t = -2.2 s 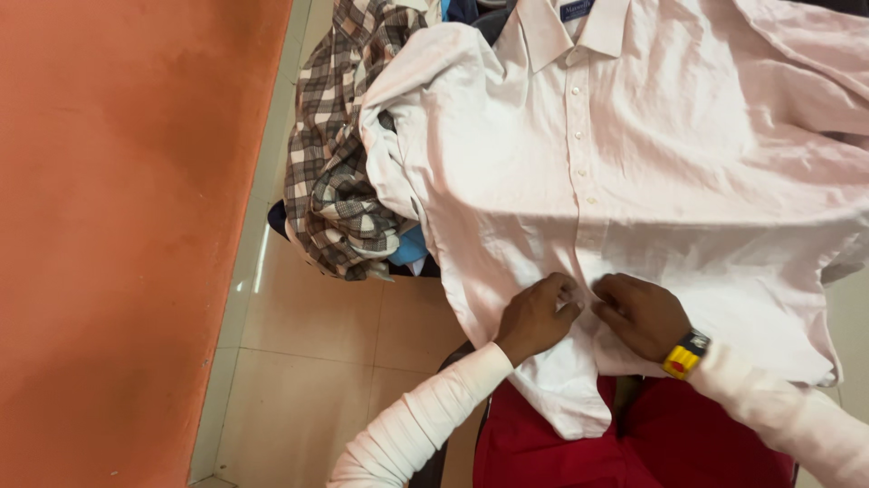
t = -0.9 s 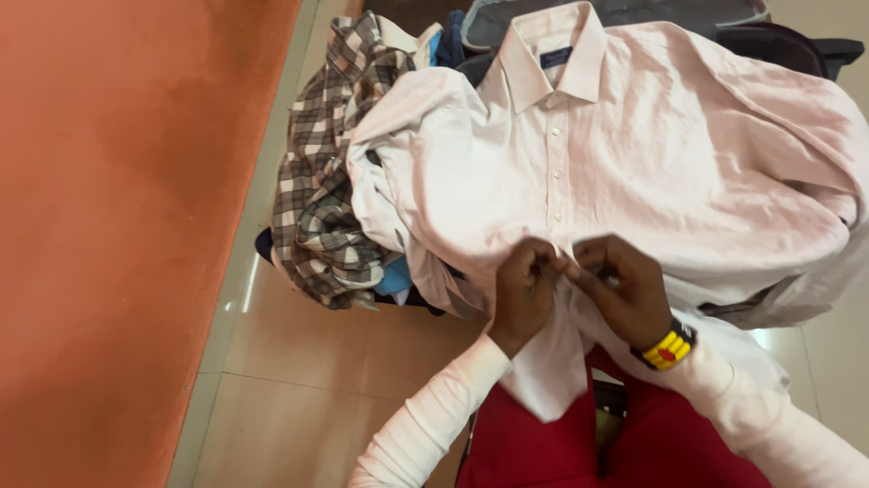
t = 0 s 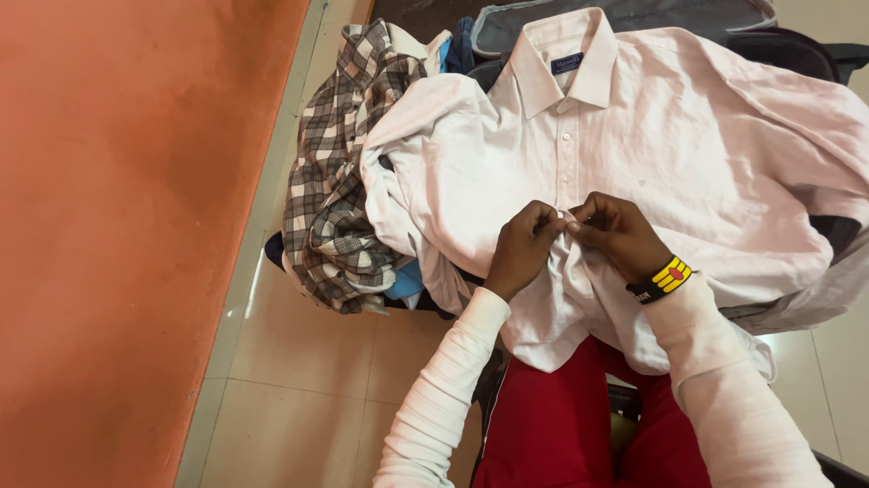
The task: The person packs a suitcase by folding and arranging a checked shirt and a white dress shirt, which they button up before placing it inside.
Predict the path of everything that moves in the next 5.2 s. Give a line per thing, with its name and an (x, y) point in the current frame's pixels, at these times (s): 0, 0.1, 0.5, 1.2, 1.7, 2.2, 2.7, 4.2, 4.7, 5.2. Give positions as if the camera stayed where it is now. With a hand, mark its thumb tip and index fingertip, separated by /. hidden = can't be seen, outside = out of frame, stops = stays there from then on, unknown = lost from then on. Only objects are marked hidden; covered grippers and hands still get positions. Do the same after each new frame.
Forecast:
left hand: (562, 220)/(554, 225) (563, 222)/(555, 226) (566, 223)/(558, 228) (564, 223)/(557, 228) (564, 223)/(558, 228) (563, 222)/(561, 228) (565, 225)/(560, 228) (530, 211)/(524, 202) (548, 277)/(542, 257) (563, 287)/(562, 282)
right hand: (574, 227)/(577, 226) (573, 228)/(577, 228) (572, 229)/(579, 229) (571, 228)/(581, 230) (572, 229)/(582, 230) (571, 228)/(581, 231) (574, 224)/(576, 225) (611, 206)/(625, 205) (555, 269)/(586, 262) (583, 272)/(587, 267)

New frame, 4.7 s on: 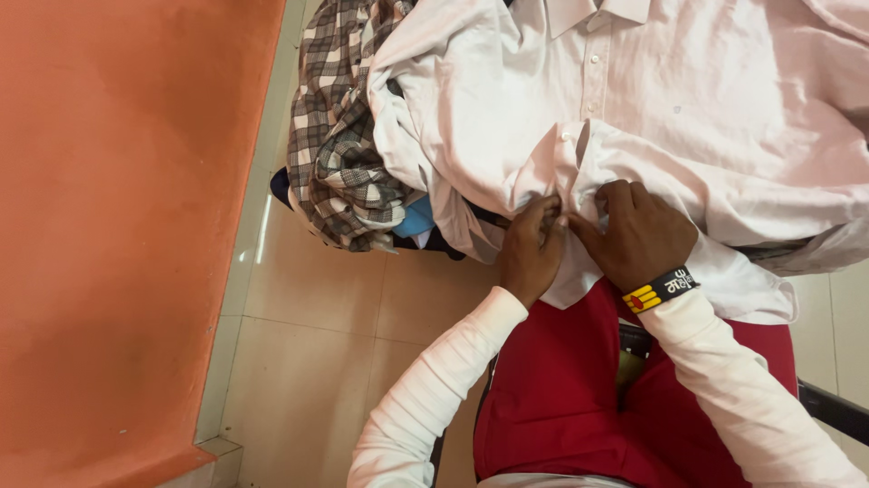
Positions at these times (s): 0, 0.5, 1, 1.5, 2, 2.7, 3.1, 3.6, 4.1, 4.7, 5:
left hand: (565, 222)/(558, 201) (581, 232)/(580, 227) (587, 221)/(576, 233) (585, 228)/(587, 225) (548, 260)/(546, 282) (484, 229)/(476, 226) (497, 241)/(492, 234) (446, 235)/(445, 229) (513, 241)/(502, 222) (596, 228)/(592, 210) (604, 216)/(593, 211)
right hand: (573, 212)/(608, 205) (604, 215)/(608, 210) (600, 226)/(595, 224) (603, 230)/(598, 231) (690, 249)/(670, 252) (817, 230)/(825, 215) (830, 205)/(834, 196) (829, 176)/(831, 177) (748, 222)/(775, 225) (608, 205)/(624, 208) (608, 209)/(613, 199)

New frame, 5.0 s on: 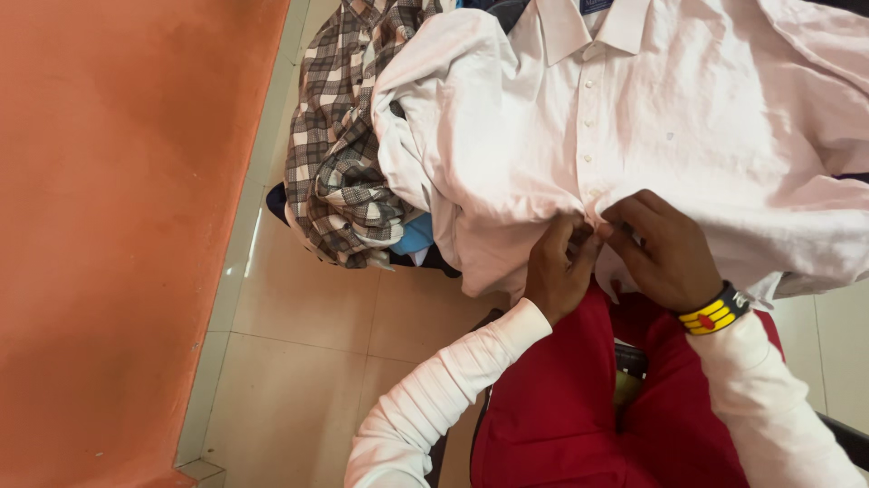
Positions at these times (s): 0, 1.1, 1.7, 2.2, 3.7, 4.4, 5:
white dress shirt: (626, 153) (627, 158) (627, 159) (629, 155) (627, 158) (637, 159) (644, 159)
left hand: (601, 237)/(590, 232) (613, 249)/(600, 255) (610, 245)/(599, 253) (615, 249)/(605, 252) (602, 242)/(593, 251) (575, 251)/(562, 264) (608, 311)/(591, 305)
right hand: (605, 231)/(610, 221) (624, 245)/(629, 251) (634, 240)/(657, 242) (624, 234)/(633, 241) (620, 228)/(616, 220) (657, 252)/(644, 241) (592, 230)/(628, 216)

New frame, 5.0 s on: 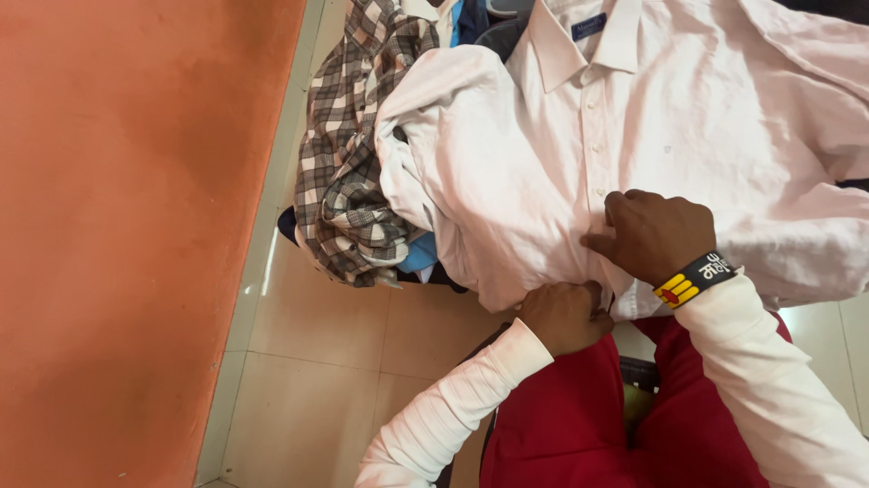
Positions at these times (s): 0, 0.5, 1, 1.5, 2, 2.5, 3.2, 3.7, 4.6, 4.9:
white dress shirt: (635, 171) (638, 166) (631, 162) (626, 164) (626, 163) (625, 164) (625, 163) (625, 162) (630, 155) (621, 154)
left hand: (606, 319)/(590, 313) (607, 219)/(583, 216) (592, 207)/(576, 216) (587, 203)/(571, 213) (591, 205)/(573, 215) (597, 210)/(576, 219) (591, 209)/(577, 216) (589, 210)/(574, 217) (607, 231)/(596, 227) (595, 182)/(585, 184)
right hand: (587, 239)/(622, 226) (612, 206)/(607, 211) (616, 198)/(614, 199) (603, 208)/(607, 211) (608, 213)/(617, 213) (608, 218)/(623, 219) (609, 214)/(623, 214) (640, 186)/(638, 167) (613, 198)/(622, 194) (615, 174)/(616, 178)

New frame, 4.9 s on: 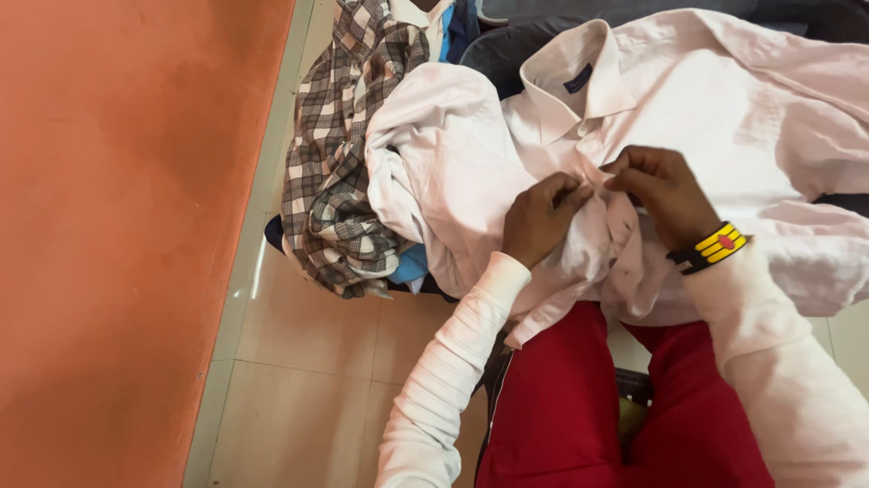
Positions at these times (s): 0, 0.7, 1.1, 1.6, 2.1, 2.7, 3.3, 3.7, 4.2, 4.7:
white dress shirt: (618, 160) (614, 165) (614, 166) (612, 167) (615, 174) (613, 177) (609, 182) stops
left hand: (592, 190)/(581, 191) (597, 207)/(586, 207) (597, 207)/(589, 211) (595, 211)/(587, 211) (590, 214)/(580, 221) (598, 217)/(576, 220) (596, 208)/(579, 214) (594, 200)/(576, 213) (600, 212)/(582, 218) (582, 199)/(570, 205)
right hand: (612, 181)/(612, 184) (610, 197)/(616, 198) (610, 195)/(617, 196) (608, 197)/(618, 196) (641, 180)/(643, 159) (607, 191)/(608, 184) (597, 197)/(594, 198) (603, 192)/(606, 195) (606, 198)/(613, 199) (621, 187)/(626, 171)

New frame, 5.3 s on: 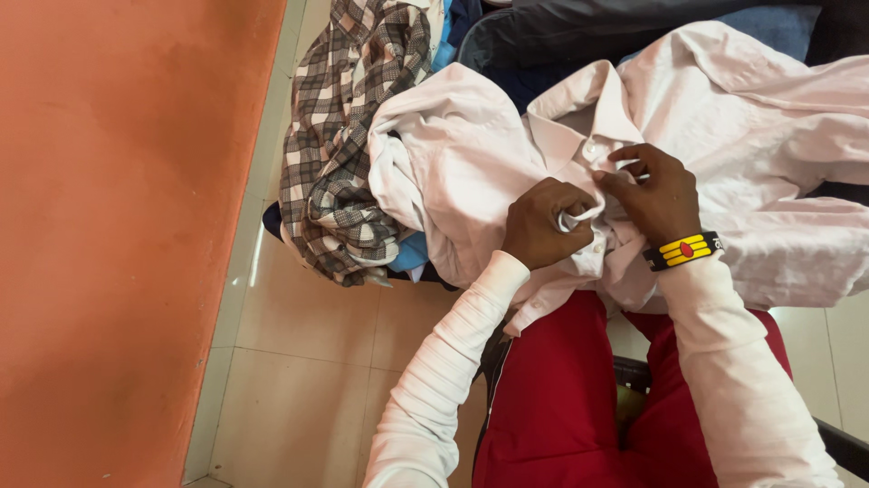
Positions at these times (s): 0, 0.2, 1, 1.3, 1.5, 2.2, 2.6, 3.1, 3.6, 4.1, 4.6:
left hand: (587, 223)/(587, 207) (595, 208)/(581, 201) (589, 197)/(580, 195) (593, 192)/(575, 199) (594, 188)/(579, 196) (601, 193)/(581, 203) (600, 213)/(587, 212) (587, 183)/(568, 154) (589, 196)/(576, 192) (601, 196)/(585, 195) (600, 200)/(586, 200)
right hand: (603, 176)/(616, 164) (610, 171)/(609, 171) (598, 183)/(598, 180) (602, 181)/(599, 183) (605, 179)/(606, 181) (620, 167)/(621, 166) (605, 171)/(615, 151) (596, 180)/(595, 173) (598, 183)/(598, 178) (609, 175)/(608, 171) (611, 176)/(609, 180)

